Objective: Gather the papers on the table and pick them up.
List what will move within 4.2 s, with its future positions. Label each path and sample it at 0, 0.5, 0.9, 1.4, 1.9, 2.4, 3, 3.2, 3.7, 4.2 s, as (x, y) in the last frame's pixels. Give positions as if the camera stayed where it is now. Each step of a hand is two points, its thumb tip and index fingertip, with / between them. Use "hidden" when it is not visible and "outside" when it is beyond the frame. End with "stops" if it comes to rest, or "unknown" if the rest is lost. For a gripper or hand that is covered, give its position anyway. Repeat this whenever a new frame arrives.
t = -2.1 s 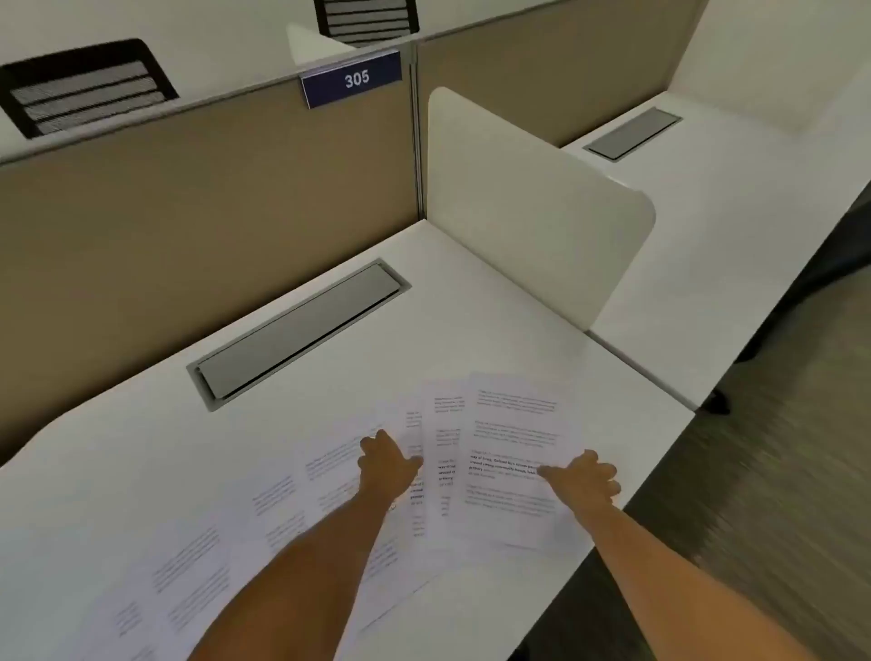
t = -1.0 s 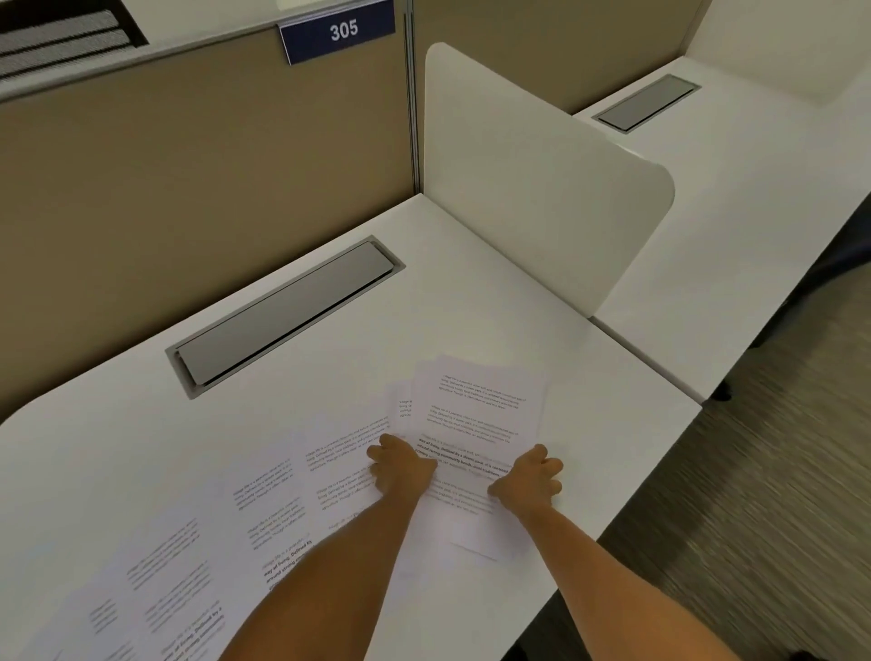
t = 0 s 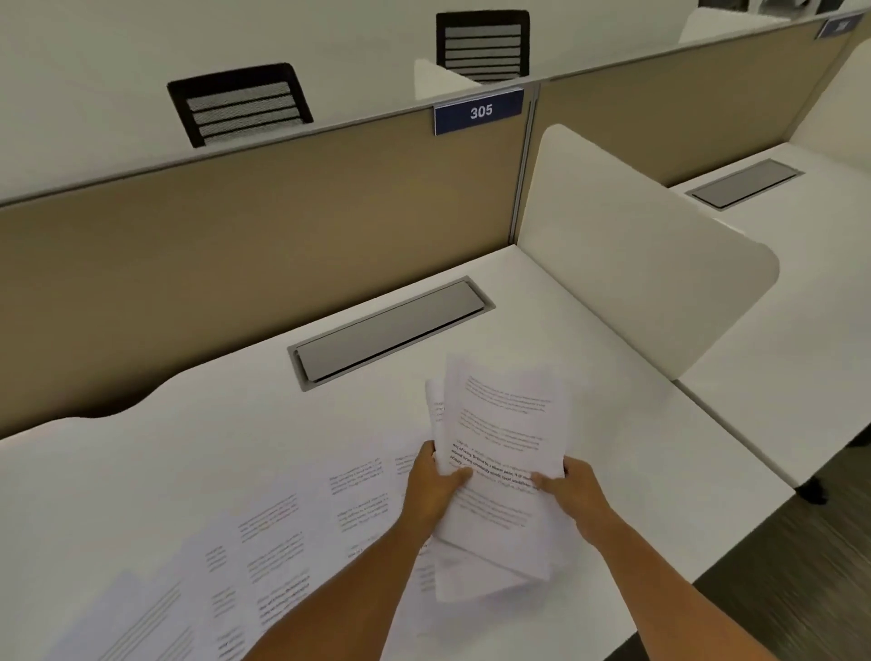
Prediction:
stack of printed white papers: (498, 473) (453, 511) (450, 510) (424, 495) (375, 525) (374, 521) (374, 526) (360, 523) (293, 566) (292, 574)
left hand: (471, 468)/(451, 447) (423, 514)/(405, 510) (419, 514)/(402, 510) (392, 508)/(381, 489) (334, 537)/(322, 532) (328, 539)/(314, 536) (338, 535)/(326, 519) (313, 538)/(299, 517) (248, 586)/(237, 570) (239, 600)/(211, 596)
right hand: (531, 481)/(531, 463) (486, 498)/(499, 483) (487, 509)/(499, 486) (458, 488)/(461, 473) (410, 511)/(418, 511) (405, 512)/(426, 486) (401, 521)/(404, 503) (392, 513)/(397, 492) (323, 544)/(319, 525) (327, 556)/(340, 523)

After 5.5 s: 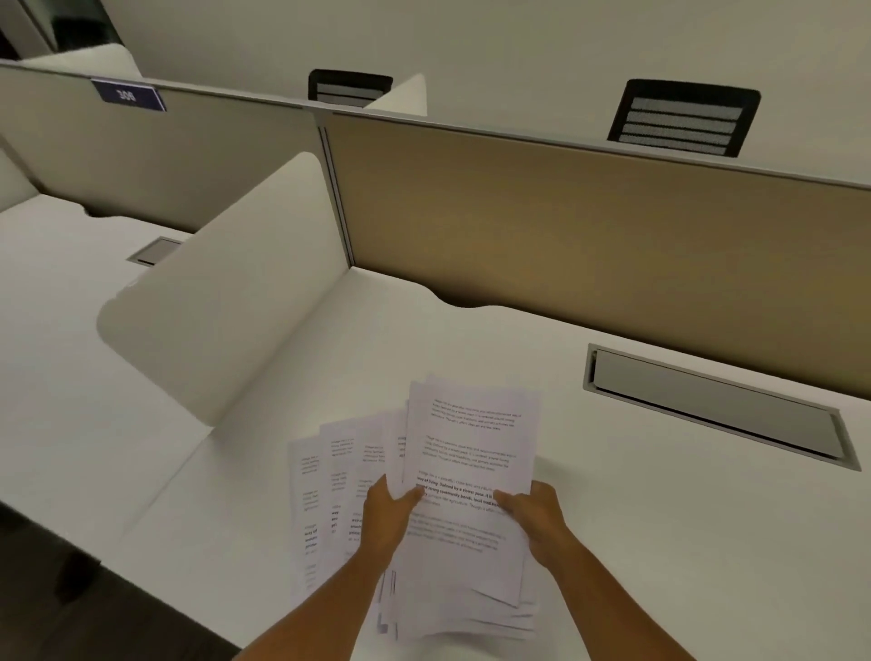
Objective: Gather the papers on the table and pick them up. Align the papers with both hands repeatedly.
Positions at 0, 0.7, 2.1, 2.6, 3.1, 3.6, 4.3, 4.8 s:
stack of printed white papers: (461, 500) (383, 518) (488, 456) (536, 516) (530, 510) (542, 511) (547, 531) (553, 515)
left hand: (423, 488)/(409, 470) (349, 513)/(318, 506) (444, 464)/(434, 429) (479, 514)/(485, 479) (482, 507)/(473, 477) (499, 507)/(489, 476) (504, 511)/(491, 486) (501, 526)/(501, 504)
right hand: (488, 498)/(492, 481) (412, 496)/(422, 490) (532, 482)/(538, 465) (593, 534)/(603, 492) (576, 520)/(584, 498) (586, 536)/(596, 501) (593, 541)/(594, 525) (590, 540)/(593, 520)

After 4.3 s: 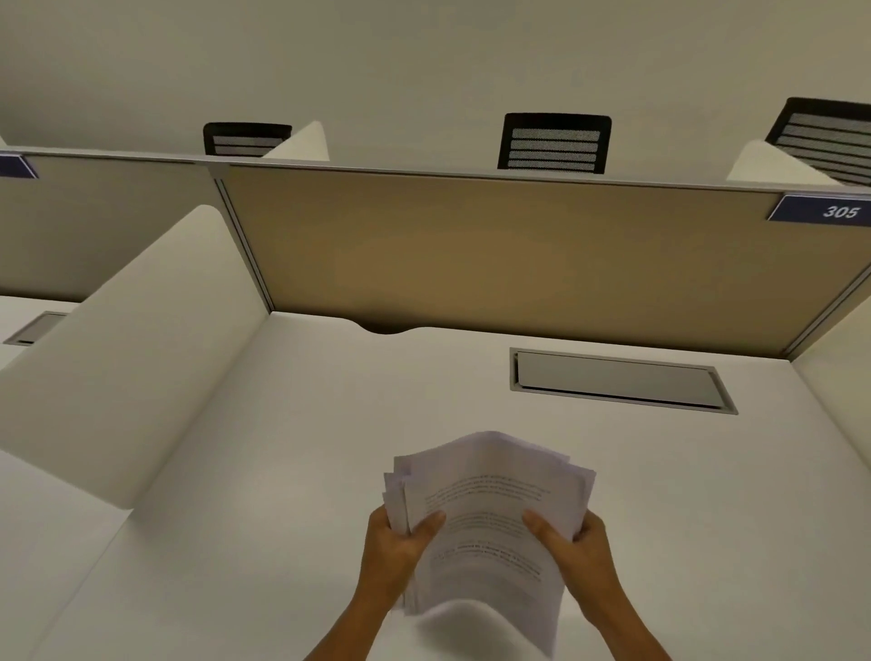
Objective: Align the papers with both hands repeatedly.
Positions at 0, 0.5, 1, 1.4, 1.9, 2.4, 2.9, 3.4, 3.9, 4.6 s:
stack of printed white papers: (485, 525) (490, 509) (489, 523) (486, 527) (483, 505) (487, 506) (486, 506) (489, 498) (486, 499) (503, 494)
left hand: (444, 516)/(430, 496) (446, 533)/(442, 511) (466, 516)/(452, 487) (446, 492)/(433, 495) (420, 459)/(427, 478) (418, 448)/(424, 477) (411, 450)/(435, 461) (456, 474)/(451, 462) (446, 481)/(436, 470) (438, 472)/(439, 469)
right hand: (523, 523)/(525, 508) (524, 523)/(525, 504) (514, 527)/(516, 500) (526, 508)/(525, 485) (529, 484)/(521, 467) (554, 459)/(547, 499) (563, 449)/(551, 490) (520, 487)/(523, 465) (516, 502)/(516, 505) (590, 493)/(590, 484)

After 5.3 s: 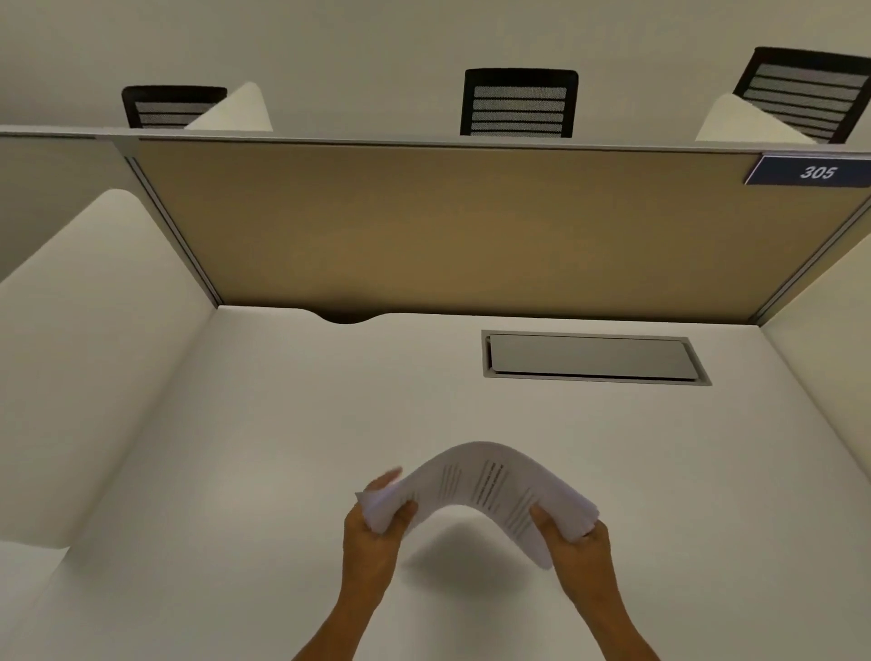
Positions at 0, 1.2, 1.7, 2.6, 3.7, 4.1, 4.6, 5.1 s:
stack of printed white papers: (476, 478) (468, 484) (461, 489) (475, 507) (463, 495) (461, 488) (453, 484) (498, 500)
left hand: (411, 501)/(400, 475) (405, 512)/(400, 506) (394, 507)/(388, 500) (437, 466)/(440, 471) (428, 487)/(428, 487) (419, 492)/(421, 481) (402, 463)/(386, 432) (423, 456)/(436, 450)
right hand: (531, 509)/(542, 505) (524, 522)/(529, 511) (530, 506)/(534, 522) (535, 466)/(520, 455) (494, 501)/(485, 494) (494, 506)/(485, 494) (500, 487)/(498, 495) (517, 476)/(509, 473)

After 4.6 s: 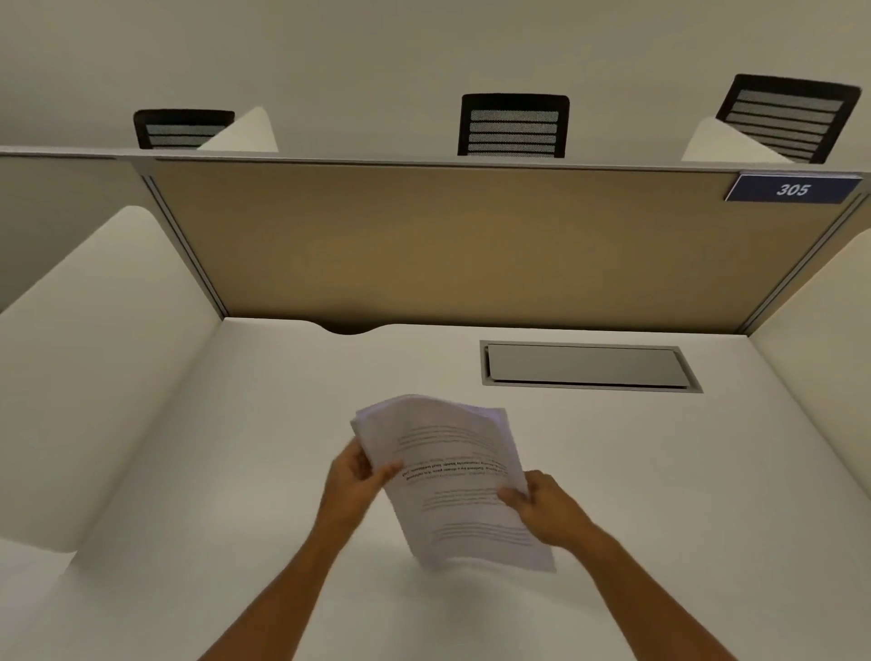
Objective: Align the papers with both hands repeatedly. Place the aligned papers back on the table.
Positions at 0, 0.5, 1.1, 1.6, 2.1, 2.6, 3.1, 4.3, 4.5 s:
stack of printed white papers: (455, 482) (497, 496) (448, 494) (455, 495) (452, 488) (455, 477) (453, 483) (429, 546) (397, 523)
left hand: (406, 461)/(390, 432) (426, 453)/(438, 448) (389, 478)/(388, 478) (395, 493)/(392, 474) (392, 495)/(385, 478) (396, 505)/(393, 484) (391, 506)/(390, 484) (389, 527)/(393, 521) (358, 509)/(364, 501)
right hand: (499, 486)/(497, 494) (515, 473)/(507, 471) (529, 497)/(522, 486) (525, 502)/(519, 498) (513, 503)/(512, 493) (514, 511)/(513, 503) (520, 510)/(515, 502) (487, 479)/(473, 472) (482, 449)/(469, 445)

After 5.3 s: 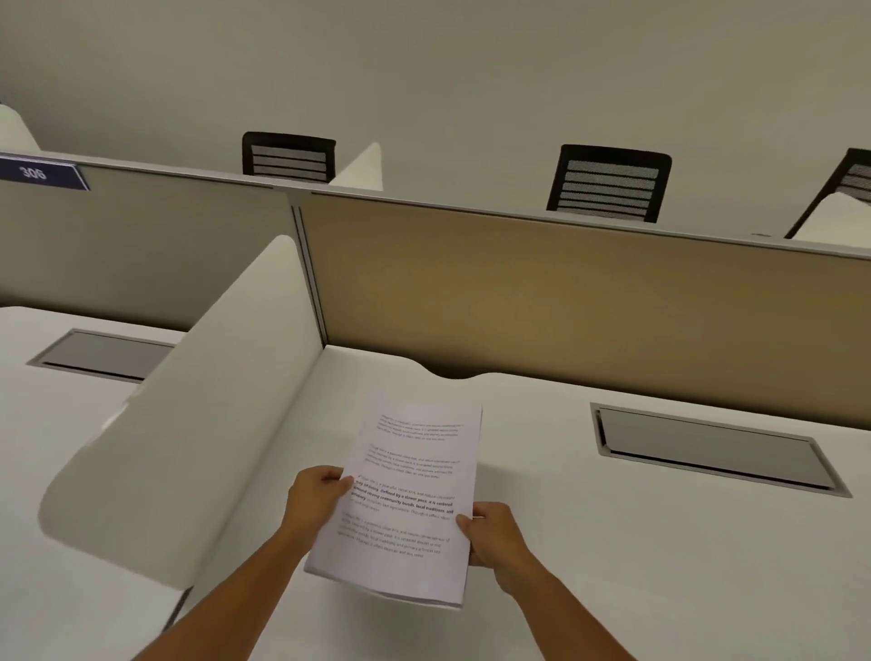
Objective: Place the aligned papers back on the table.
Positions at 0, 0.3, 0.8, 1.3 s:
stack of printed white papers: (406, 496) (375, 458) (355, 435) (357, 442)
left hand: (349, 482)/(354, 484) (324, 452)/(330, 449) (311, 432)/(317, 431) (312, 443)/(308, 447)
right hand: (456, 519)/(444, 516) (421, 481)/(411, 479) (390, 453)/(386, 456) (396, 460)/(394, 464)

